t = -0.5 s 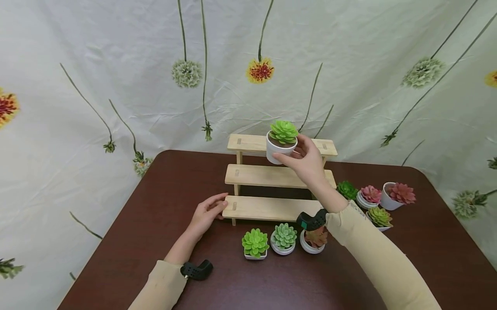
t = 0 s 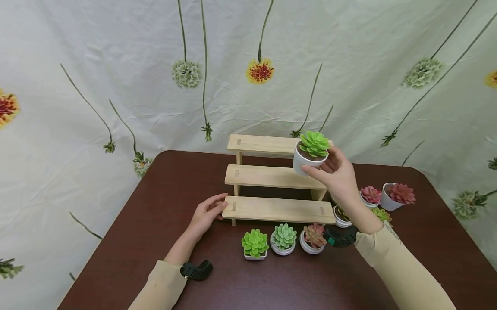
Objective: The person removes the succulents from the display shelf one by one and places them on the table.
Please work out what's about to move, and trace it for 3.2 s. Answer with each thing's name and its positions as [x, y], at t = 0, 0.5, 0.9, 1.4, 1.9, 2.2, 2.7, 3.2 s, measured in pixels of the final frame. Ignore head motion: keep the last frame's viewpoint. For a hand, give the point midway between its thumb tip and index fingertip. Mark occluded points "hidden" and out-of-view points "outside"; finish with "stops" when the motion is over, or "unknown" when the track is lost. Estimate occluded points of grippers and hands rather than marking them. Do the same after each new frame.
bright green succulent in round white pot: [311, 154] [338, 168] [360, 178] [392, 190] [417, 204] [418, 212] [410, 220] [407, 220]
right hand: [301, 155] [328, 169] [351, 180] [384, 193] [408, 207] [410, 214] [402, 222] [398, 222]

